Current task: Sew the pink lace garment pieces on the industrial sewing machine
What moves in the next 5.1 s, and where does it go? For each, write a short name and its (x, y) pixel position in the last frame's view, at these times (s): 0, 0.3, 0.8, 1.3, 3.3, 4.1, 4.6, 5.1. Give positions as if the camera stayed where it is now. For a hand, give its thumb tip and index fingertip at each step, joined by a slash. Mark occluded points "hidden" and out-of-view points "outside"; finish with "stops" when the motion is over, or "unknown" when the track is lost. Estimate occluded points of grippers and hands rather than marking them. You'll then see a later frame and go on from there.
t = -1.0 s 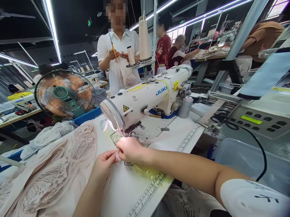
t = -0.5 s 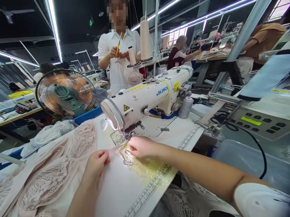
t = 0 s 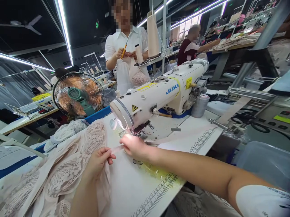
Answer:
pink lace garment piece: (96, 143) (97, 143) (95, 144) (94, 144) hidden hidden (104, 138) (102, 128)
pale pink elastic strip: (179, 136) (179, 136) (179, 136) (179, 136) (196, 125) (190, 137) (200, 134) (158, 146)
left hand: (114, 150)/(113, 154) (117, 151)/(118, 153) (119, 152)/(117, 155) (119, 154)/(116, 156) unknown
right hand: (124, 147)/(121, 146) (121, 151)/(122, 152) (124, 155)/(123, 154) (130, 164)/(134, 164) (153, 146)/(155, 148) (209, 137)/(208, 139) (159, 145)/(159, 148) (165, 146)/(169, 148)

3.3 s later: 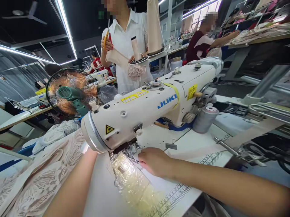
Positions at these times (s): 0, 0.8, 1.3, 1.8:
pink lace garment piece: hidden hidden (86, 149) (89, 135)
pale pink elastic strip: (193, 154) (185, 162) (196, 170) (143, 171)
right hand: (141, 163)/(143, 165) (211, 161)/(208, 164) (148, 163)/(149, 166) (155, 165)/(160, 169)

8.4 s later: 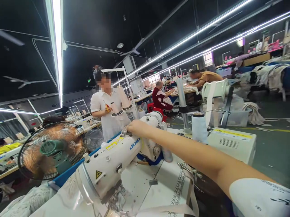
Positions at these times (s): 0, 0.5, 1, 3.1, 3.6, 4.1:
right hand: (130, 131)/(128, 131) (132, 133)/(127, 133) (126, 139)/(119, 126) unknown

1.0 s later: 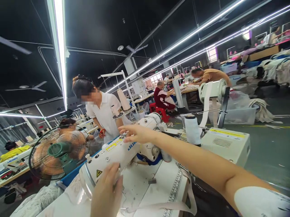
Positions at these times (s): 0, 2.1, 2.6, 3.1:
left hand: (118, 177)/(119, 165) (121, 139)/(123, 141) (121, 140)/(125, 139) (121, 140)/(126, 139)

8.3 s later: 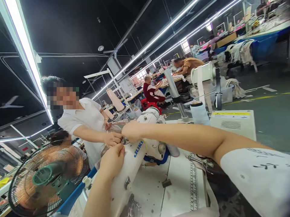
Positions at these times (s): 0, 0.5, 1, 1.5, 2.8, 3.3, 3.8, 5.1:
small yellow-handled tool: (150, 165) (150, 165) (150, 165) (150, 165) (148, 169) (140, 156) (131, 143) (122, 148)
right hand: (133, 138)/(128, 137) (133, 140)/(128, 139) (137, 129)/(133, 127) (156, 172)/(154, 174) (156, 180)/(155, 178) unknown

